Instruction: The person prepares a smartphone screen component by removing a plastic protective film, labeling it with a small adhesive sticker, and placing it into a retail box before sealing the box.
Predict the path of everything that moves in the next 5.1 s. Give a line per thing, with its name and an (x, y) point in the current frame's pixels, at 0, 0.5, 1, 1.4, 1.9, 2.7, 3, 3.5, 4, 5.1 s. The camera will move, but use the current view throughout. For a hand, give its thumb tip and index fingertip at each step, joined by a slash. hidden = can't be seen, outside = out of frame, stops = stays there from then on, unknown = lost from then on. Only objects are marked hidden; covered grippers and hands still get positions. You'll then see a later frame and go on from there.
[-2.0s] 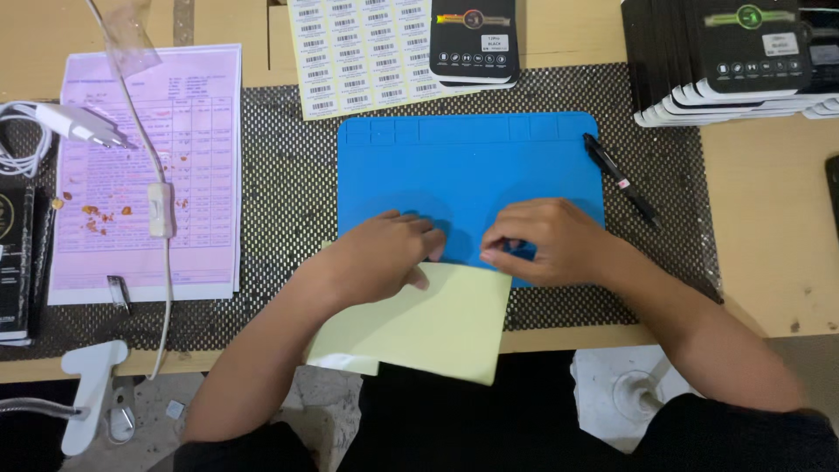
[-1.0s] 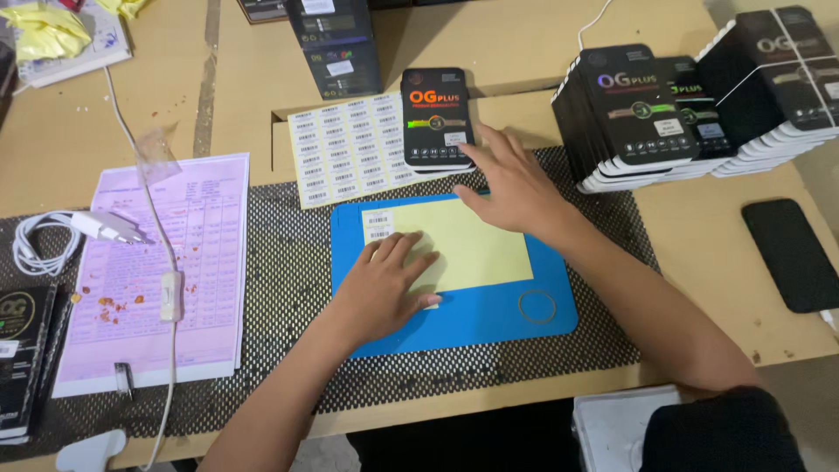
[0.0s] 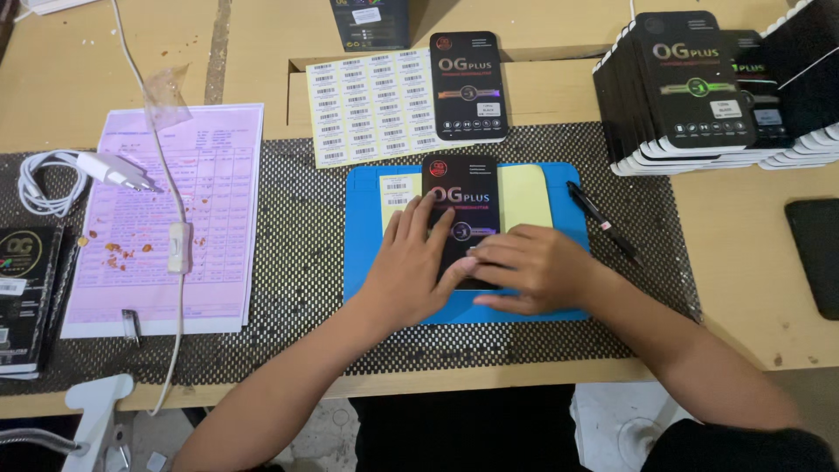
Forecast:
black OG Plus retail box: (461, 219) (459, 220) (456, 217) (455, 215) (415, 213) (423, 210) (422, 209) (416, 209) (416, 209) (428, 221)
blue adhesive film: hidden hidden hidden (460, 214) (460, 214) (457, 218) (434, 203) (375, 195) (376, 191) (386, 214)
smartphone screen component: hidden hidden hidden hidden hidden (487, 216) (487, 216) (487, 216) (487, 216) (472, 227)
left hand: (476, 266)/(450, 222) (510, 303)/(464, 225) (500, 288)/(464, 229) (420, 242)/(412, 176) (371, 236)/(331, 207) (477, 292)/(443, 212) (446, 235)/(434, 188) (394, 223)/(368, 204) (378, 221)/(400, 193) (466, 306)/(452, 211)
right hand: (475, 312)/(481, 284) (502, 238)/(503, 222) (503, 239)/(500, 220) (496, 236)/(500, 220) (472, 267)/(470, 217) (477, 276)/(461, 240) (485, 262)/(473, 207) (481, 265)/(464, 227) (479, 265)/(470, 241) (454, 190)/(478, 178)

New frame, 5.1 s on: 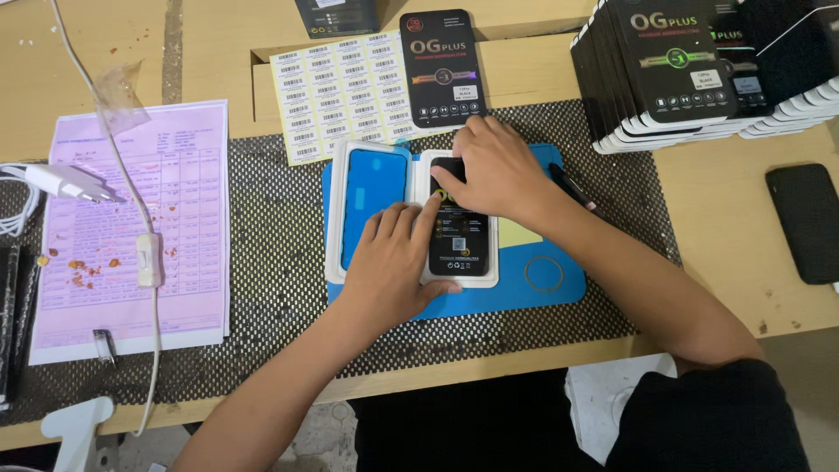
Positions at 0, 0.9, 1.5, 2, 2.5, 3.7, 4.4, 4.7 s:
black OG Plus retail box: (413, 212) (411, 212) (409, 218) (406, 221) (404, 223) (437, 197) stops
smartphone screen component: (459, 218) (455, 211) (455, 211) (453, 210) (455, 209) (444, 186) (466, 205) (455, 203)
left hand: (458, 298)/(437, 202) (462, 299)/(420, 207) (461, 300)/(421, 207) (461, 300)/(418, 208) (459, 299)/(419, 208) (413, 223)/(422, 189) (458, 254)/(452, 237) (445, 257)/(439, 234)
right hand: (437, 179)/(462, 164) (491, 244)/(491, 226) (487, 236)/(487, 221) (485, 233)/(488, 220) (480, 228)/(486, 218) (489, 234)/(482, 192) (475, 256)/(491, 242) (486, 244)/(488, 244)

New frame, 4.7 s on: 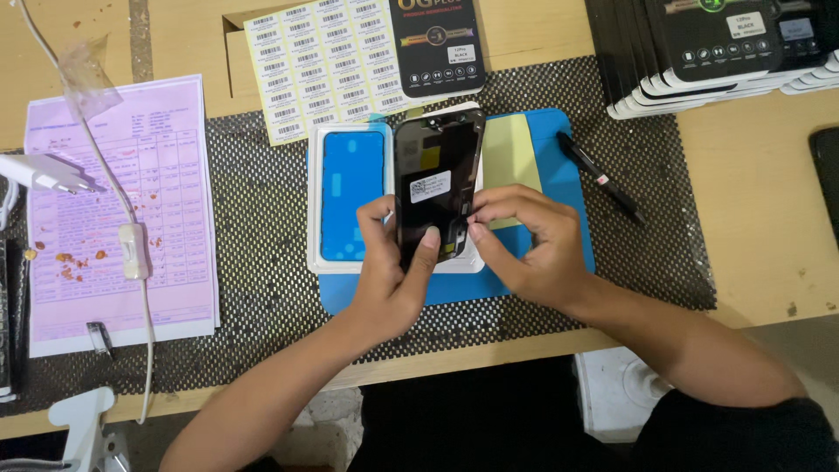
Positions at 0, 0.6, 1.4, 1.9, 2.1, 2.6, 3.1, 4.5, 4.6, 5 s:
smartphone screen component: (437, 187) (423, 193) (423, 194) (404, 182) (406, 183) (421, 189) (424, 191) (444, 200) stops
left hand: (428, 248)/(419, 224) (444, 248)/(400, 210) (435, 246)/(400, 209) (437, 251)/(390, 200) (438, 257)/(391, 204) (454, 259)/(399, 200) (452, 252)/(404, 195) (452, 269)/(421, 214) (451, 268)/(424, 215) (446, 254)/(424, 209)
right hand: (473, 233)/(475, 232) (482, 232)/(474, 242) (455, 254)/(472, 238) (468, 259)/(462, 256) (473, 262)/(465, 261) (480, 247)/(480, 244) (480, 250)/(477, 249) (472, 252)/(477, 233) stops

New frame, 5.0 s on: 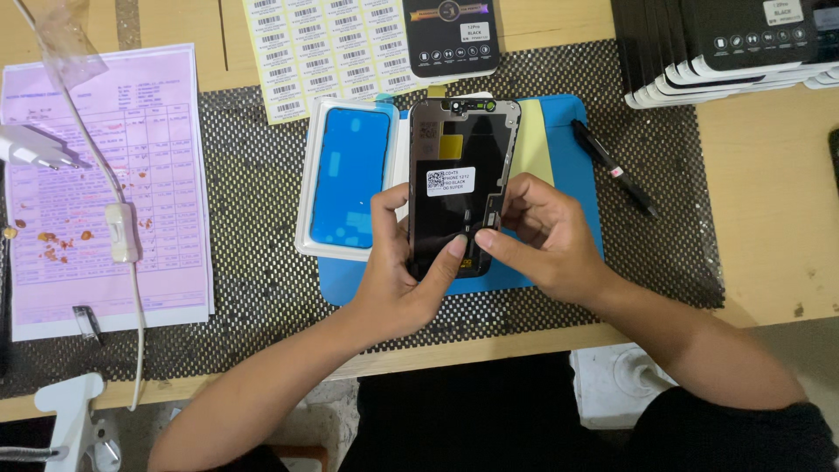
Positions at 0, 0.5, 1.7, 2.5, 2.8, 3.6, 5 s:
smartphone screen component: (459, 187) (447, 182) (427, 180) (448, 187) (451, 187) (441, 184) (434, 184)
left hand: (458, 246)/(436, 197) (450, 240)/(423, 189) (457, 241)/(405, 187) (462, 256)/(425, 196) (460, 255)/(426, 197) (441, 251)/(416, 200) (452, 238)/(410, 191)
right hand: (484, 243)/(487, 223) (469, 262)/(484, 200) (492, 230)/(491, 212) (480, 249)/(481, 216) (482, 245)/(483, 217) (490, 239)/(484, 215) (487, 237)/(482, 201)

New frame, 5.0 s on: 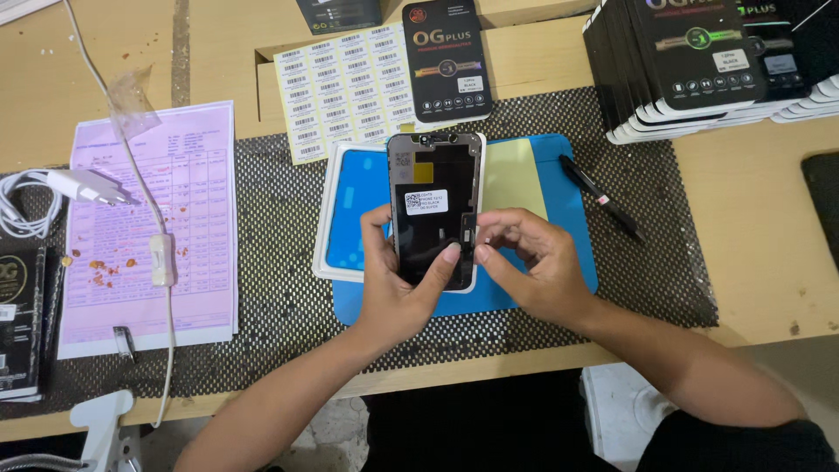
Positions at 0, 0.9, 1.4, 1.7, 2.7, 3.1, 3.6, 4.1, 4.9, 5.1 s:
left hand: (450, 257)/(413, 217) (458, 261)/(413, 213) (458, 270)/(424, 218) (451, 262)/(422, 216) (442, 264)/(415, 220) (435, 259)/(413, 218) (439, 256)/(417, 219) (438, 274)/(413, 228) (455, 268)/(412, 225) (457, 265)/(409, 224)
right hand: (482, 257)/(476, 226) (481, 258)/(478, 223) (478, 258)/(477, 233) (475, 260)/(476, 234) (472, 273)/(474, 229) (473, 264)/(474, 228) (479, 258)/(475, 231) (461, 270)/(466, 251) (477, 264)/(479, 263) (474, 266)/(479, 256)

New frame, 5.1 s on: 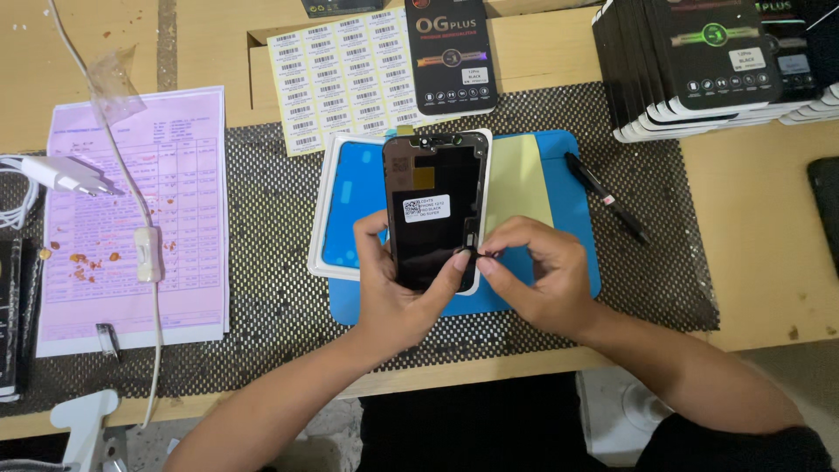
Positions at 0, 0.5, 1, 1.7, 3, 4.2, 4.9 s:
smartphone screen component: (433, 211) (423, 205) (428, 210) (451, 216) (450, 218) (440, 214) (433, 212)
right hand: (480, 269)/(485, 258) (485, 266)/(477, 251) (489, 271)/(481, 253) (482, 269)/(484, 249) (481, 268)/(485, 250) (482, 262)/(476, 243) (485, 266)/(471, 244)

